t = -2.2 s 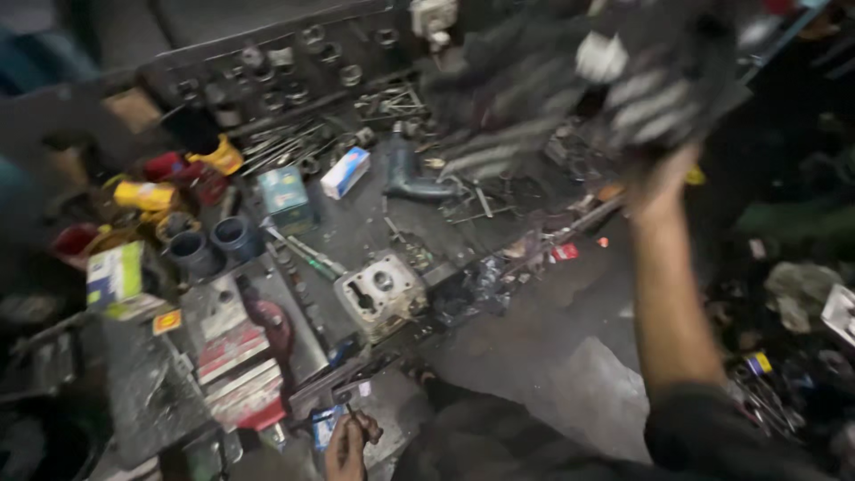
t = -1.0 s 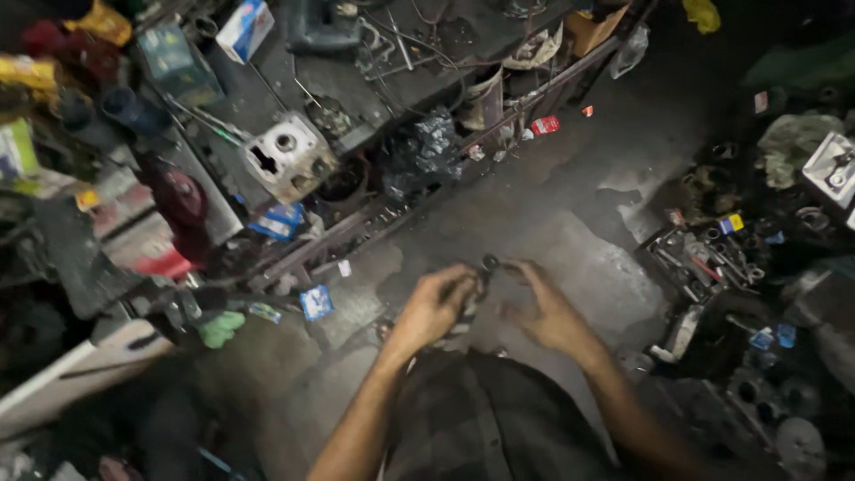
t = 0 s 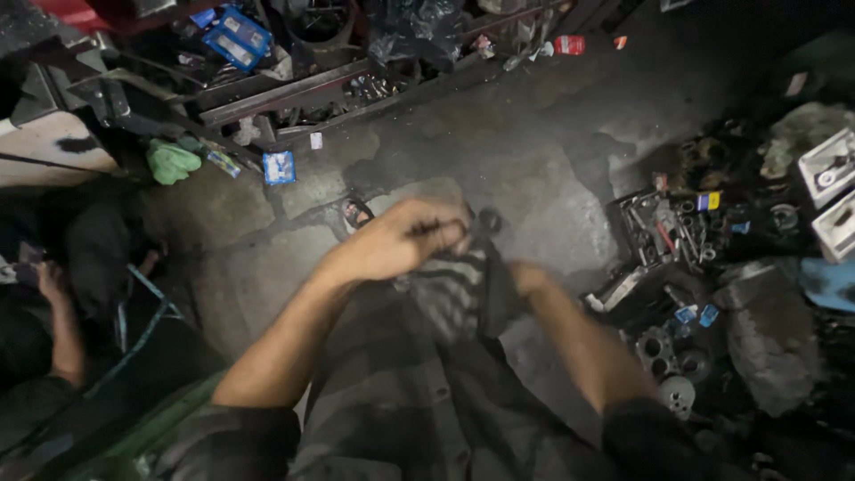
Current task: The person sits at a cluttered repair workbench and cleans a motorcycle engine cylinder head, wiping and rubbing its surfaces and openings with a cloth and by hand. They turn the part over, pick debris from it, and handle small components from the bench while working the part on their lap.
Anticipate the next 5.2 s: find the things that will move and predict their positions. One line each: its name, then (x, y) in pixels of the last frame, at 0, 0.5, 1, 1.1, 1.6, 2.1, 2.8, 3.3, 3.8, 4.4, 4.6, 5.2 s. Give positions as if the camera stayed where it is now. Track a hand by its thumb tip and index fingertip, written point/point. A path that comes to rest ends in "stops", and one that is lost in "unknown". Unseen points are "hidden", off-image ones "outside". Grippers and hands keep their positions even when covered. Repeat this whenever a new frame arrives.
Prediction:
dark striped cloth rag: (461, 291) (462, 198) (364, 92) (368, 89) outside outside outside outside outside outside outside outside
small metal engine valve: (485, 224) (409, 161) hidden hidden hidden outside outside outside outside outside outside hidden
left hand: (461, 237)/(459, 248) (395, 195)/(389, 179) (352, 120)/(310, 58) (348, 121)/(336, 67) (315, 140)/(325, 134) outside outside outside outside outside outside outside
right hand: (469, 273)/(452, 278) (436, 204)/(432, 203) (376, 98)/(381, 82) (378, 76)/(380, 39) outside (410, 0)/outside outside outside outside outside outside outside

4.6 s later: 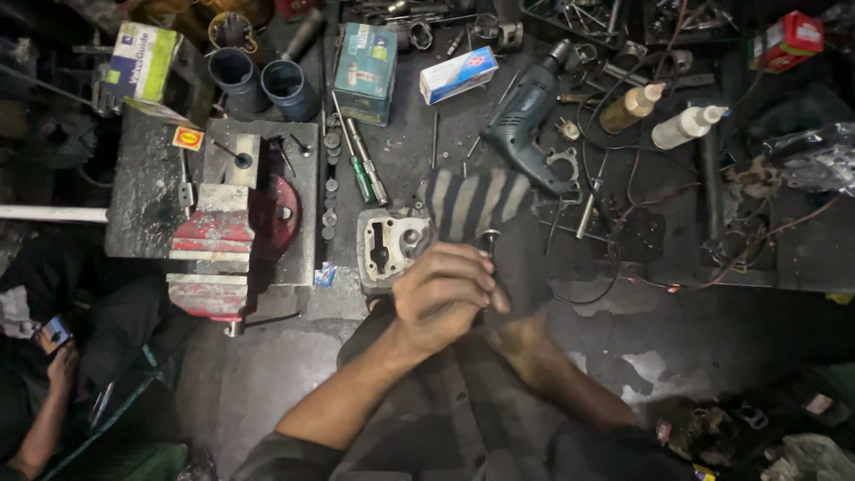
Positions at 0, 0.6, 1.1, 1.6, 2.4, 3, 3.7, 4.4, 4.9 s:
dark striped cloth rag: (494, 234) (536, 247) (605, 259) (476, 277) (455, 241) (510, 215) (430, 265) (431, 260) (451, 259)
small metal engine valve: (489, 242) hidden hidden (299, 170) stops
left hand: (485, 291)/(484, 291) (398, 278)/(421, 270) (299, 167)/(291, 156) (334, 199)/(330, 185) (378, 239)/(380, 227) (380, 242)/(384, 233) (383, 242)/(389, 238) (385, 247)/(396, 245) (386, 249)/(397, 249)
right hand: (476, 290)/(482, 280) (574, 227)/(567, 214) (642, 247)/(619, 233) (485, 264)/(487, 250) (441, 272)/(436, 255) (518, 228)/(536, 196) (448, 284)/(434, 267) (458, 281)/(432, 258) (471, 277)/(456, 250)

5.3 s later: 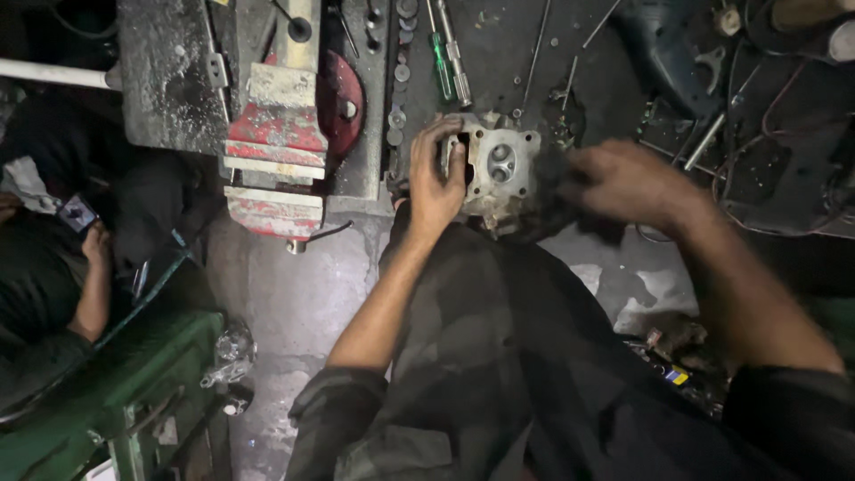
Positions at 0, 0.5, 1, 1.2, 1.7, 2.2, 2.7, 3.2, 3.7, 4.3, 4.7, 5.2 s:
dark striped cloth rag: (561, 203) (546, 200) (503, 193) (504, 185) (525, 184) (515, 176) (506, 168) (539, 208) (590, 208) (602, 220) (609, 215) (540, 189)
left hand: (458, 148)/(455, 128) (450, 147)/(453, 132) (445, 145)/(431, 122) (446, 146)/(429, 122) (450, 145)/(444, 127) (452, 159)/(464, 160) (455, 154)/(466, 157) (462, 145)/(468, 147) (544, 186)/(537, 189) (584, 187)/(580, 172) (571, 272)/(577, 259) (429, 168)/(427, 154)
right hand: (567, 198)/(565, 194) (552, 196)/(524, 192) (489, 220)/(510, 212) (490, 218)/(512, 211) (532, 222)/(536, 213) (544, 210)/(538, 201) (532, 194)/(521, 178) (554, 200)/(529, 207) (606, 223)/(598, 205) (627, 260)/(625, 215) (638, 218)/(625, 180) (535, 216)/(528, 196)

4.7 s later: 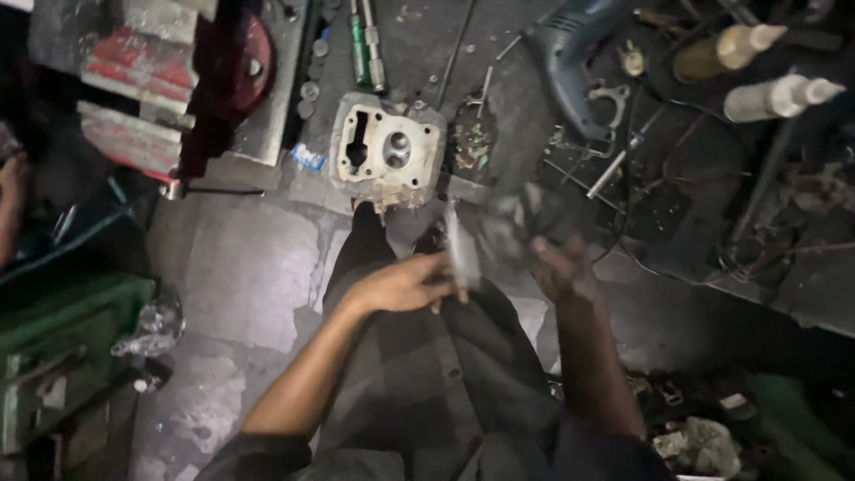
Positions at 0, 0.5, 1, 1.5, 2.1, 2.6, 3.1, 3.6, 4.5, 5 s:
dark striped cloth rag: (508, 234) (445, 196) (456, 186) (462, 192) (478, 213) (427, 193) (409, 177) (415, 165) (545, 116) (521, 121)
small metal engine valve: (285, 9) (285, 9) (285, 9) (285, 9) hidden hidden hidden hidden (266, 0) (414, 194)
left hand: (461, 282)/(473, 271) (333, 152)/(334, 138) (368, 129)/(372, 122) (371, 128)/(362, 117) (369, 133)/(361, 124) (361, 127)/(350, 121) (361, 126)/(353, 120) (364, 132)/(364, 126) outside (407, 260)/(411, 245)
right hand: (531, 241)/(531, 204) (435, 221)/(436, 201) (454, 189)/(448, 177) (460, 199)/(467, 192) (478, 198)/(470, 196) (418, 210)/(422, 209) (405, 217)/(418, 204) (412, 191)/(436, 189) (538, 148)/(554, 138) (419, 206)/(404, 183)

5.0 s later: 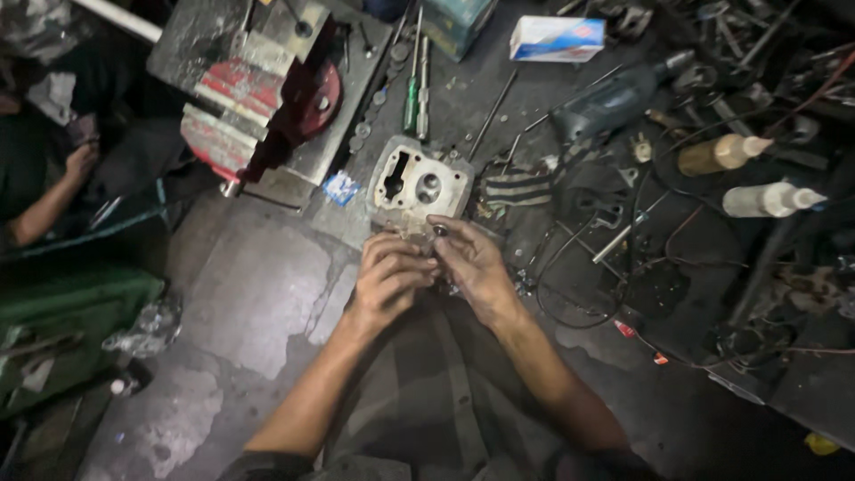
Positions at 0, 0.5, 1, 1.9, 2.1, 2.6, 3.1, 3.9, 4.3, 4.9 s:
silver motorcycle cylinder head: (419, 187) (418, 194) (418, 203) (416, 205) (415, 206) (415, 203) stops
small metal engine valve: (440, 231) (443, 193) (440, 211) hidden hidden hidden hidden hidden hidden hidden
left hand: (423, 289)/(430, 275) (399, 242)/(377, 227) (415, 235)/(418, 226) (407, 233)/(401, 219) (409, 230)/(403, 220) (408, 229)/(401, 221) (408, 226)/(400, 222) (405, 223)/(401, 213) (407, 223)/(401, 213) (408, 221)/(442, 243)
right hand: (443, 243)/(432, 222) (449, 182)/(462, 178) (439, 210)/(442, 196) (425, 243)/(426, 210) (422, 244)/(420, 218) (423, 243)/(422, 215) (419, 230)/(422, 203) (425, 229)/(424, 199) (428, 234)/(426, 205) (367, 359)/(370, 268)

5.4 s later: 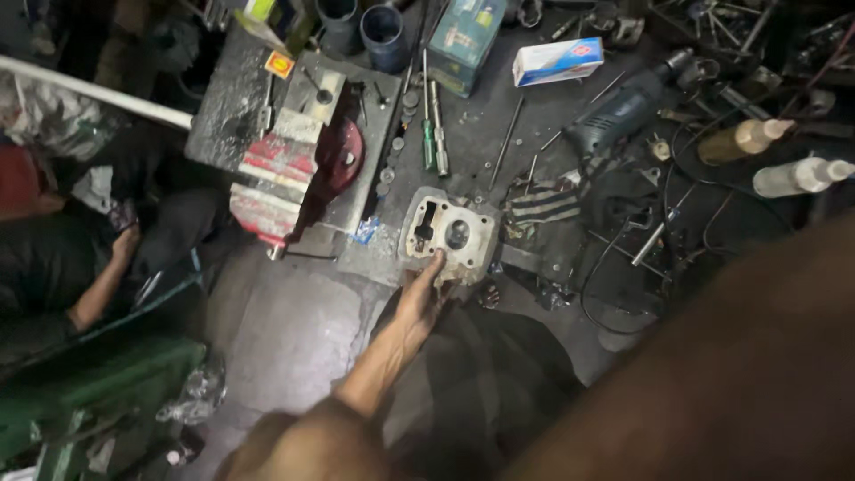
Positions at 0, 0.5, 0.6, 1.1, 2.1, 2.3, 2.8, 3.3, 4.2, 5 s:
right hand: outside/(275, 410) outside/(312, 424) outside/(283, 416) outside/(362, 445) (397, 345)/(381, 327) (467, 266)/(461, 237) (467, 269)/(462, 234) (466, 277)/(460, 243) (457, 250)/(457, 233) (470, 252)/(460, 237)

